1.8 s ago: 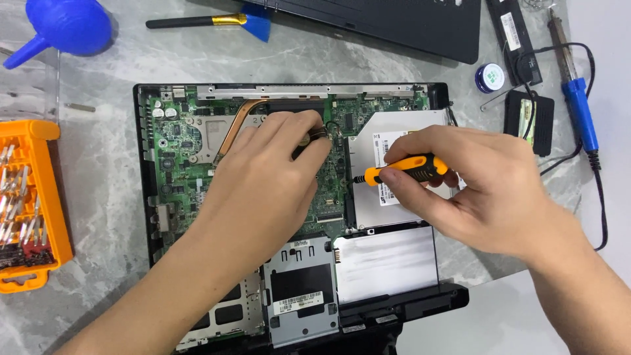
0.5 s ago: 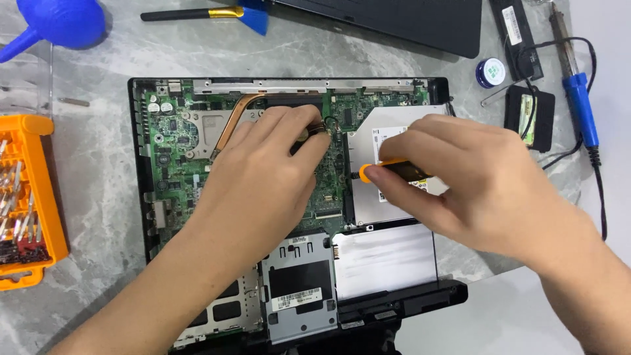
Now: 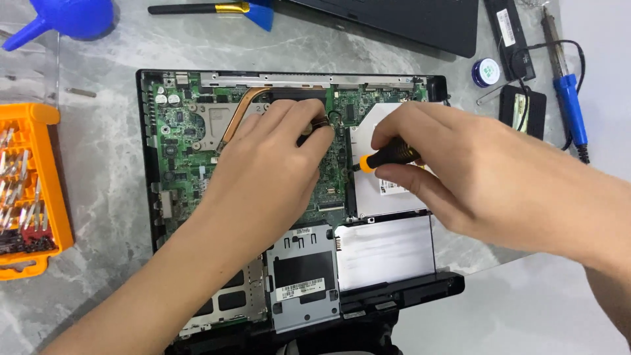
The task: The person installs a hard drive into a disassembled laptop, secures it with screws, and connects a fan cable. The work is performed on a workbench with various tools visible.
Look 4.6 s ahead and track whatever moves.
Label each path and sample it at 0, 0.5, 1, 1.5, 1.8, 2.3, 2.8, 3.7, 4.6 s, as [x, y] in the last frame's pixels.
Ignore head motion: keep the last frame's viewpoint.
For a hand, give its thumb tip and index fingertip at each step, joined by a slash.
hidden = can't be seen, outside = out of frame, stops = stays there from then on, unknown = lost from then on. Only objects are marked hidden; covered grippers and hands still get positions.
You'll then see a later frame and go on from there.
orange and black screwdriver: [387, 157] [391, 170] [384, 171] [375, 163] [377, 167] [375, 166] [361, 190] [365, 175] [367, 175]
right hand: [386, 173]/[382, 153] [368, 187]/[367, 138] [382, 181]/[381, 169] [378, 176]/[383, 166] [371, 186]/[375, 163] [358, 189]/[383, 168] [348, 208]/[376, 185] [365, 196]/[332, 151] [347, 196]/[341, 116]

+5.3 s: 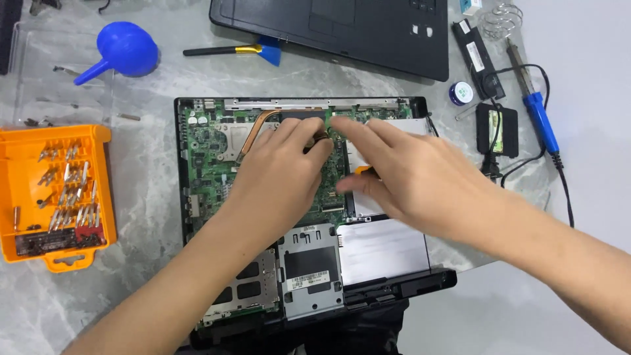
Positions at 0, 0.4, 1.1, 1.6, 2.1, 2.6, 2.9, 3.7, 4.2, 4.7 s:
orange and black screwdriver: [364, 171] [371, 167] [367, 170] [378, 171] [369, 164] [354, 177] [355, 172] [355, 171] [361, 165] [357, 170]
left hand: [315, 163]/[324, 148] [314, 161]/[326, 146] [313, 162]/[329, 144] [311, 182]/[328, 169] [310, 183]/[324, 182] [319, 179]/[322, 185] [318, 178]/[325, 178] [316, 181]/[326, 179] [316, 183]/[326, 177] [316, 182]/[326, 174]
right hand: [342, 186]/[337, 122] [342, 180]/[349, 135] [367, 174]/[336, 143] [368, 184]/[365, 147] [354, 180]/[369, 149] [350, 195]/[347, 156] [352, 183]/[337, 133] [347, 183]/[333, 144] [355, 180]/[337, 131] [425, 183]/[343, 141]

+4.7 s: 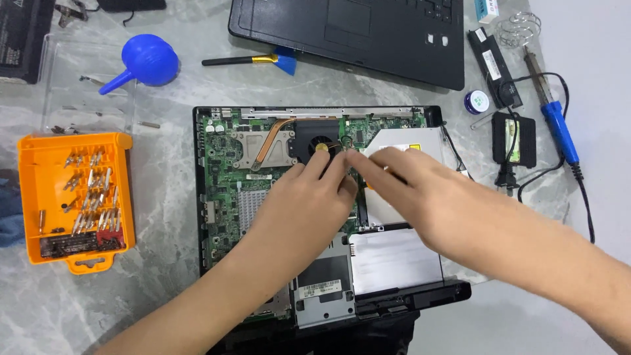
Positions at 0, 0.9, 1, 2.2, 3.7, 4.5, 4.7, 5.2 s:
orange and black screwdriver: [369, 182] [397, 175] [396, 175] [379, 186] [377, 185] [379, 183] [393, 178] [316, 176]
left hand: [328, 192]/[337, 184] [316, 196]/[338, 185] [320, 197]/[339, 184] [324, 196]/[341, 183] [320, 197]/[339, 189] [323, 197]/[343, 185] [321, 202]/[346, 186] [216, 218]/[219, 198]
right hand: [438, 197]/[356, 154] [412, 184]/[376, 188] [385, 191]/[379, 188] [393, 197]/[396, 190] [410, 189]/[412, 198] [381, 193]/[404, 187] [381, 188]/[402, 181] [307, 179]/[301, 161]

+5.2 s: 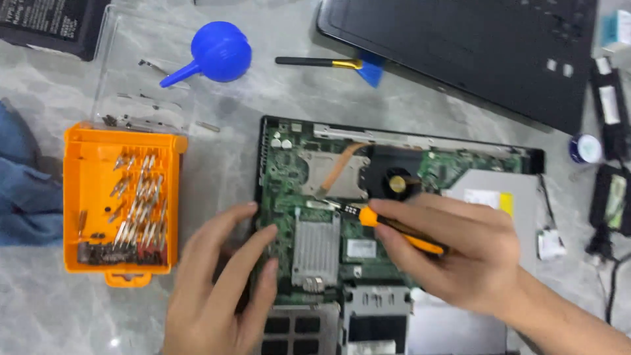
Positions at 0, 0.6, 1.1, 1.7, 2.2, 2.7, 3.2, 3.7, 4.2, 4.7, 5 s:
orange and black screwdriver: [396, 229] [382, 220] [378, 223] [379, 222] [379, 219] [379, 219] [404, 200] [379, 206] [374, 188] [411, 186] [427, 189]
left hand: [269, 260]/[274, 232] [262, 250]/[268, 230] [263, 251]/[268, 228] [262, 251]/[267, 228] [263, 252]/[268, 229] [263, 252]/[268, 229] [263, 252]/[269, 228] [266, 251]/[269, 227] [266, 251]/[269, 226] [267, 251]/[270, 227] [261, 242]/[268, 222]
right hand: [384, 229]/[379, 205] [372, 230]/[367, 200] [371, 234]/[365, 202] [372, 232]/[367, 201] [372, 226]/[365, 196] [372, 224]/[367, 199] [393, 199]/[388, 179] [372, 207]/[366, 187] [373, 197]/[351, 176] [404, 186]/[389, 170] [420, 189]/[408, 175]

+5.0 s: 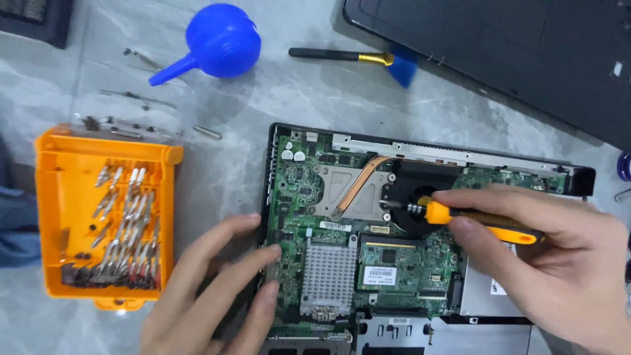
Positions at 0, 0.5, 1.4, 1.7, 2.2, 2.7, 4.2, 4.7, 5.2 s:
orange and black screwdriver: [465, 219] [547, 219] [533, 212] [533, 212] [535, 212] [535, 213] [539, 210] [544, 211] [546, 213]
blue rubber air blower: [220, 42] [220, 42] [302, 166] [318, 168] [334, 184] [351, 189] [238, 141] [197, 146] [232, 159]
left hand: [268, 277]/[277, 251] [216, 170]/[228, 135] [341, 193]/[335, 156] [361, 210]/[350, 145] [382, 223]/[364, 160] [396, 230]/[383, 161] [295, 113]/[265, 92] [250, 100]/[237, 115] [274, 121]/[271, 109]
right hand: [457, 218]/[441, 198] [543, 218]/[540, 200] [531, 210]/[526, 189] [530, 210]/[524, 189] [528, 211]/[526, 192] [527, 211]/[525, 190] [537, 207]/[531, 188] [544, 209]/[534, 194] [544, 215]/[540, 197]

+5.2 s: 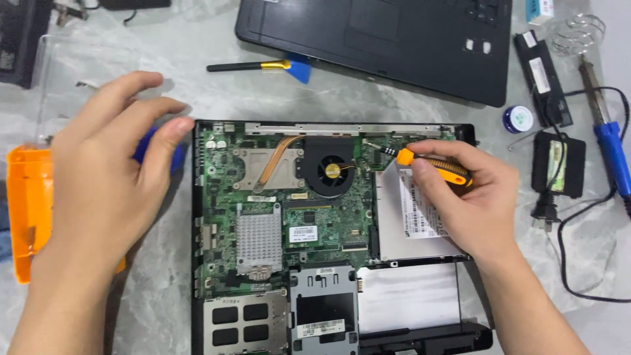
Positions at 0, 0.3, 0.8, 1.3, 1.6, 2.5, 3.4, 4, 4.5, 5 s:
orange and black screwdriver: [430, 166] [442, 154] [509, 137] [488, 130] [490, 144] stops
small circuit module with black cable: hidden hidden [502, 211] [502, 211] [502, 211] [502, 211] [426, 282] [392, 285] [385, 284] [384, 256]
left hand: [179, 114]/[180, 108] [212, 130]/[211, 120] [339, 177]/[350, 144] [315, 173]/[325, 144] [318, 179]/[330, 159] [307, 189]/[325, 160] [312, 190]/[324, 162] [310, 189]/[322, 164] [310, 189]/[322, 164] [321, 188]/[331, 172]
right hand: [415, 163]/[411, 150] [428, 157]/[433, 138] [506, 137]/[503, 126] [498, 137]/[499, 132] [404, 178]/[396, 159] [513, 186]/[518, 180] [454, 267]/[461, 275] [412, 265]/[413, 260] [405, 265]/[407, 254] [401, 242]/[401, 225]

